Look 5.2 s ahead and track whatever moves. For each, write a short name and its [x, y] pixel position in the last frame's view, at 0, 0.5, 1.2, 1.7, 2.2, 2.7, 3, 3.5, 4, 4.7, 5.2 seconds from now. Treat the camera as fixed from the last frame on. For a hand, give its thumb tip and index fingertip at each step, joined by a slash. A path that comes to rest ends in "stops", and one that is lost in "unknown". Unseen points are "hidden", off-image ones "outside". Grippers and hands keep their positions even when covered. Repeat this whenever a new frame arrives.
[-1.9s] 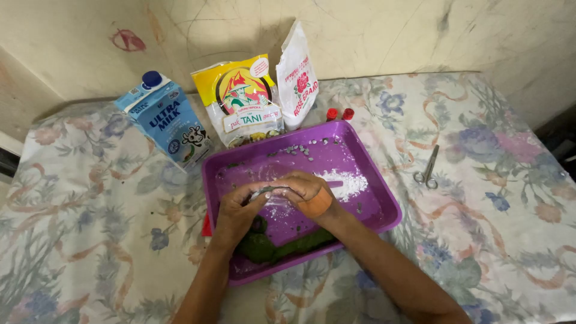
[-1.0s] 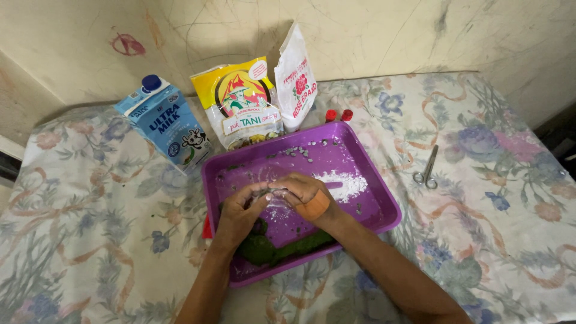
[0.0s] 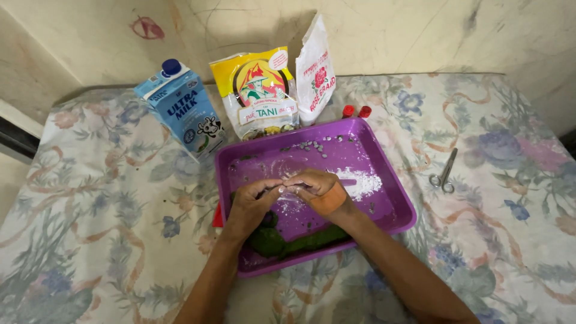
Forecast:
floury grey-green dough strip: [275, 188] [266, 192] [256, 188] stops
small grey-green dough bit: hidden [302, 187] [313, 175] [313, 177] [313, 176] [311, 173] [316, 169] stops
right hand: [289, 187]/[285, 184] [287, 193]/[284, 186] [295, 176]/[293, 172] [291, 187]/[295, 179] [295, 180]/[294, 173] [296, 172]/[292, 164] [303, 167]/[299, 165] [302, 168]/[301, 162] [307, 159]/[299, 150] [302, 168]/[299, 159] [304, 170]/[300, 160]

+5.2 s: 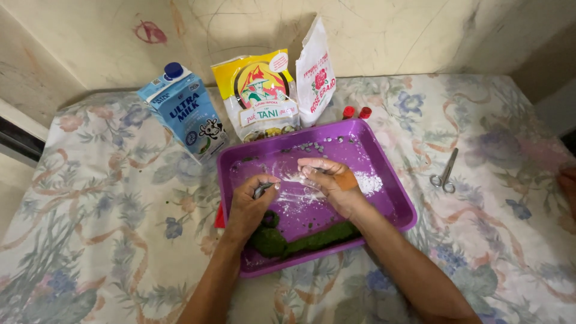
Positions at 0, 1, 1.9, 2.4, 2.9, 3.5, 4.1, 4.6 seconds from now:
right hand: [305, 171]/[302, 161] [306, 173]/[311, 174] [309, 162]/[305, 155] [314, 161]/[307, 161] [321, 152]/[316, 167] [307, 162]/[305, 159] [312, 158]/[308, 156] [312, 160]/[315, 164]

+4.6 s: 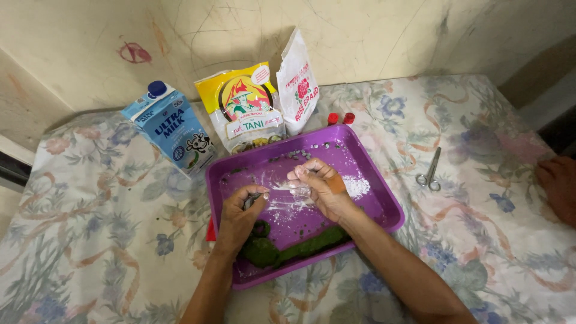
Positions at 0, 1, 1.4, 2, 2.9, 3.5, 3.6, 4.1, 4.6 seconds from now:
floury grey-green dough strip: [250, 200] [250, 200] [249, 201] [252, 200] [260, 201] [263, 202] [264, 202] [263, 200] [251, 203]
left hand: [266, 197]/[267, 192] [267, 197]/[266, 192] [267, 197]/[266, 193] [266, 200]/[268, 193] [271, 200]/[269, 187] [277, 200]/[279, 199] [277, 201]/[277, 200] [275, 199]/[279, 199] [271, 197]/[274, 199]
right hand: [299, 168]/[303, 171] [292, 176]/[289, 162] [297, 172]/[292, 162] [288, 181]/[284, 175] [273, 203]/[268, 193] [281, 196]/[274, 194] [281, 196]/[274, 194] [280, 198]/[274, 193] [286, 194]/[283, 188]

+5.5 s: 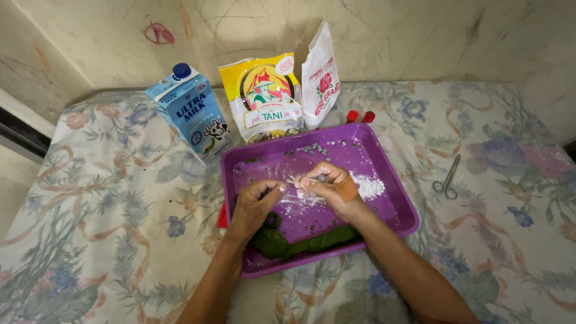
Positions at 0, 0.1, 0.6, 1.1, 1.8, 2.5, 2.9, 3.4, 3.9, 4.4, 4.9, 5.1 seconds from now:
floury grey-green dough strip: [265, 193] [265, 193] [265, 194] [265, 193] [265, 193] [273, 192] [277, 193] [271, 198] [262, 189] stops
left hand: [284, 188]/[287, 188] [283, 187]/[286, 189] [284, 188]/[287, 189] [284, 189]/[287, 192] [284, 188]/[287, 190] [286, 193]/[289, 174] [289, 192]/[290, 190] [290, 197]/[291, 191] [278, 185]/[280, 181] stops
right hand: [303, 180]/[307, 178] [303, 182]/[306, 179] [308, 174]/[305, 175] [306, 175]/[303, 168] [303, 176]/[299, 168] [287, 194]/[280, 179] [292, 193]/[289, 188] [294, 197]/[291, 191] [305, 181]/[292, 174] [293, 187]/[294, 190] [299, 182]/[296, 176] [305, 177]/[303, 171]

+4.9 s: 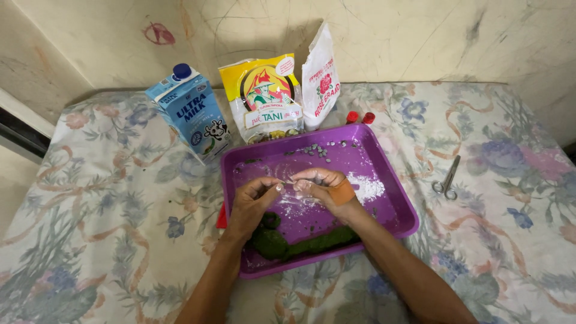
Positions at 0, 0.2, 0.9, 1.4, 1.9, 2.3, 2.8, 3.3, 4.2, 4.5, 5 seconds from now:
right hand: [299, 183]/[296, 177] [305, 178]/[303, 172] [311, 170]/[307, 172] [311, 168]/[307, 165] [313, 165]/[311, 165] [327, 159]/[317, 164] [320, 166]/[316, 163] [307, 172]/[305, 164] [316, 164]/[312, 163] [310, 171]/[306, 163] [313, 170]/[314, 170]

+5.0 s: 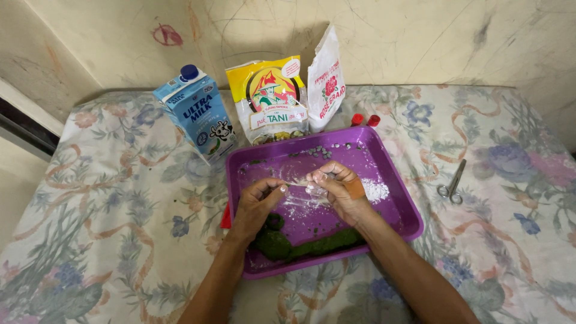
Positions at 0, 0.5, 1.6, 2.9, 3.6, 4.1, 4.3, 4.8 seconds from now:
floury grey-green dough strip: [267, 192] [268, 192] [268, 191] [282, 192] stops
left hand: [284, 187]/[286, 184] [285, 188]/[287, 184] [285, 187]/[286, 184] [291, 197]/[292, 181] [294, 194]/[295, 190] [289, 193]/[294, 195] stops
right hand: [317, 172]/[318, 172] [312, 178]/[316, 171] [314, 172]/[308, 173] [291, 202]/[286, 191] [297, 195]/[293, 188] [299, 193]/[291, 188] [298, 192]/[291, 185] [294, 193]/[290, 188]

